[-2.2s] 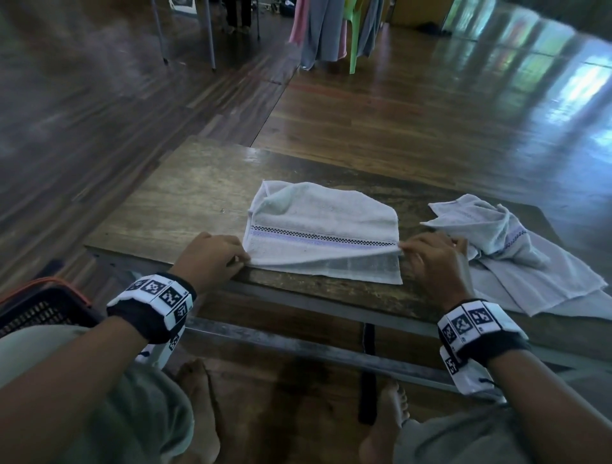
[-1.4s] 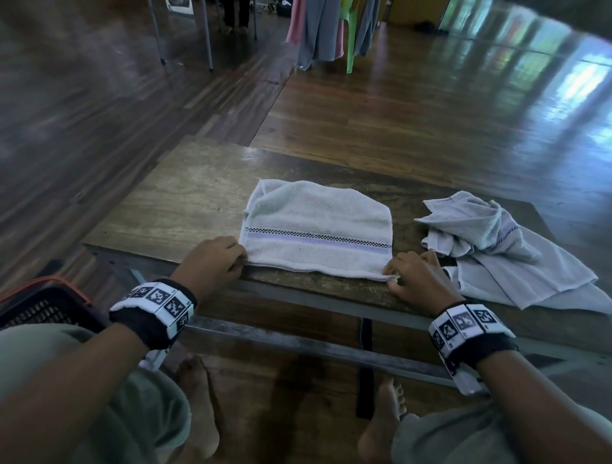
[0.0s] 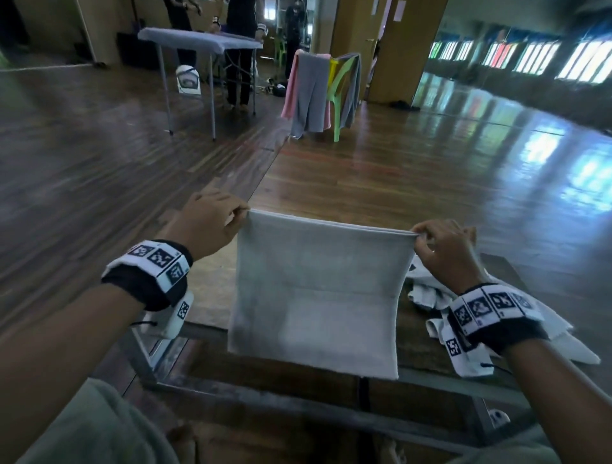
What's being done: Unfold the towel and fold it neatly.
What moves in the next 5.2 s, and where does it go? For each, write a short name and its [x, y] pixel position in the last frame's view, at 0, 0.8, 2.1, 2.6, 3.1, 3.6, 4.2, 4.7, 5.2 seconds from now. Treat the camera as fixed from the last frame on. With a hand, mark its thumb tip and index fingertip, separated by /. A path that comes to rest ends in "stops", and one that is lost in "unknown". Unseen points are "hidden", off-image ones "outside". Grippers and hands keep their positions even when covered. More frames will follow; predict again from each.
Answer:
white towel with checkered stripe: [318, 292] [318, 303] [318, 298] [318, 296] [314, 322] [313, 325] [319, 326] [320, 325] [290, 298]
left hand: [243, 211]/[244, 215] [247, 300]/[245, 303] [244, 313]/[249, 306] [247, 307]/[247, 299] [237, 274]/[241, 276] [256, 275]/[259, 271] [266, 276]/[265, 278] [295, 301]/[299, 290] [285, 287]/[286, 285]
right hand: [421, 237]/[413, 236] [393, 335]/[388, 332] [395, 341]/[390, 332] [397, 332]/[392, 323] [395, 293]/[391, 296] [383, 297]/[377, 294] [371, 295]/[370, 297] [353, 299]/[349, 295] [359, 308]/[353, 302]

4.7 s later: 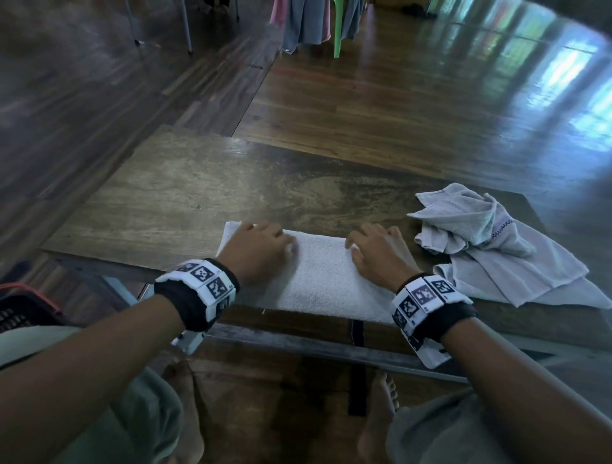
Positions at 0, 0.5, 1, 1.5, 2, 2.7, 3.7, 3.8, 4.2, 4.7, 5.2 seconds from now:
white towel with checkered stripe: [316, 274] [282, 243] [278, 236] [281, 241] [338, 250] [310, 268] [300, 269] [299, 268] [294, 267] [294, 259] [296, 261]
left hand: [287, 248]/[292, 235] [275, 231]/[277, 228] [332, 319]/[338, 296] [326, 318]/[329, 309] [370, 288]/[360, 277] [268, 263]/[255, 269] [259, 263]/[249, 272] [259, 263]/[250, 271] [253, 262]/[247, 272] [247, 239]/[244, 251] [252, 234]/[247, 242]
right hand: [354, 245]/[349, 240] [361, 254]/[353, 247] [365, 247]/[363, 253] [364, 259]/[366, 257] [401, 214]/[398, 209] [316, 224]/[314, 220] [299, 225]/[301, 224] [297, 225]/[299, 223] [288, 220]/[291, 220] [303, 210]/[303, 212] [315, 213]/[317, 219]

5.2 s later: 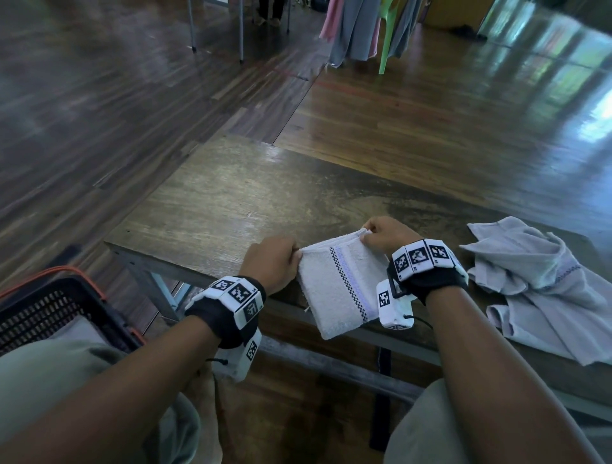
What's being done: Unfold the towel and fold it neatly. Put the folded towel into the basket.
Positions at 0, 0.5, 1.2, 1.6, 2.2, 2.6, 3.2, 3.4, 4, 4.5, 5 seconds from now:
white towel with checkered stripe: [340, 282] [339, 295] [340, 289] [338, 291] [337, 283] [337, 285] [335, 282] [337, 298] [304, 248] outside outside
left hand: [300, 249]/[295, 257] [312, 257]/[314, 255] [308, 243]/[311, 248] [298, 240]/[302, 240] [324, 272]/[310, 239] [300, 254]/[290, 249] [304, 259]/[295, 273] [308, 274]/[305, 276] [216, 181]/[222, 167] outside outside
right hand: [364, 234]/[365, 241] [364, 262]/[368, 246] [365, 252]/[372, 249] [360, 253]/[358, 253] [355, 274]/[361, 249] [374, 263]/[374, 279] [368, 268]/[367, 274] [373, 290]/[370, 290] [409, 198]/[386, 209] [66, 191]/[75, 180] outside

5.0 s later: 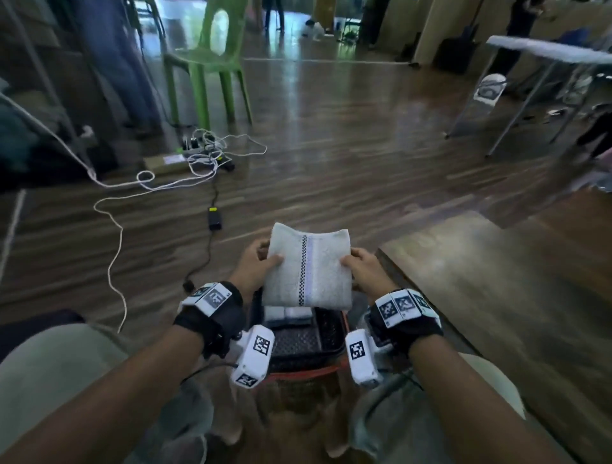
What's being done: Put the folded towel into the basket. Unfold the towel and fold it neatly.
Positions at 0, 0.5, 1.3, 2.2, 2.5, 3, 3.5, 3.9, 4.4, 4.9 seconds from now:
white towel with checkered stripe: [308, 268] [293, 296] [288, 288] [287, 284] [292, 289] [292, 289] hidden hidden hidden hidden
left hand: [281, 256]/[277, 245] [273, 292]/[273, 289] [274, 282]/[265, 272] [280, 286]/[274, 295] [292, 232]/[285, 237] [401, 156]/[379, 162] outside outside outside outside
right hand: [343, 259]/[341, 252] [313, 287]/[312, 289] [301, 282]/[304, 271] [300, 291]/[308, 291] [322, 236]/[329, 237] [447, 173]/[457, 173] outside outside outside outside

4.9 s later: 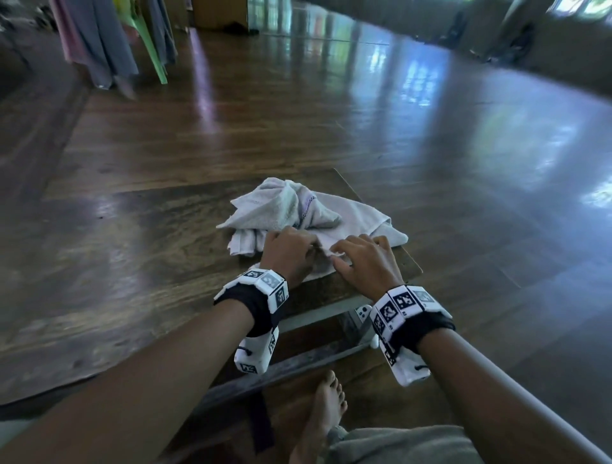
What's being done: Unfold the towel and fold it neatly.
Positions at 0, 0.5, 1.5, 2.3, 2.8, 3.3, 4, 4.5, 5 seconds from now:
white towel with checkered stripe: [342, 228] [284, 210] [195, 177] outside hidden outside hidden outside outside
left hand: [315, 245]/[318, 246] [260, 153]/[270, 154] [88, 180]/[72, 189] unknown
right hand: [331, 255]/[332, 248] [285, 146]/[282, 147] outside unknown

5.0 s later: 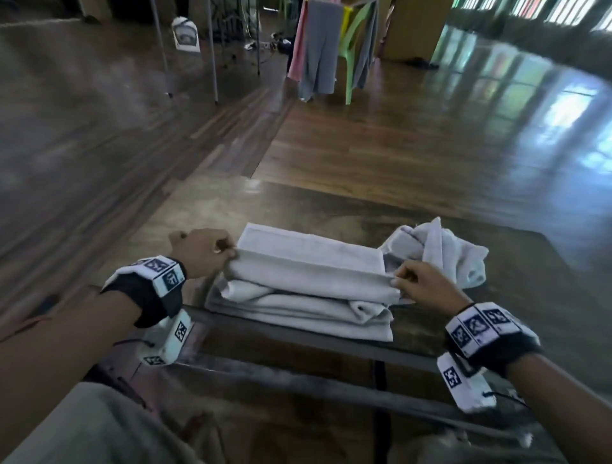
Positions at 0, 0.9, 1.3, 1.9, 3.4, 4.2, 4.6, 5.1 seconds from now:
white towel with checkered stripe: [308, 285] [304, 288] [303, 280] [253, 261] [311, 215] [341, 188] [338, 217] [346, 253]
left hand: [235, 248]/[231, 250] [254, 226]/[251, 223] [246, 214]/[245, 211] [224, 162]/[224, 157] outside outside outside [204, 106]/[195, 85]
right hand: [391, 281]/[399, 286] [345, 242]/[342, 240] [343, 238]/[346, 233] [388, 210]/[383, 204] [422, 212]/[440, 220] [552, 136]/[545, 121] [550, 157]/[569, 154] [538, 199]/[515, 190]

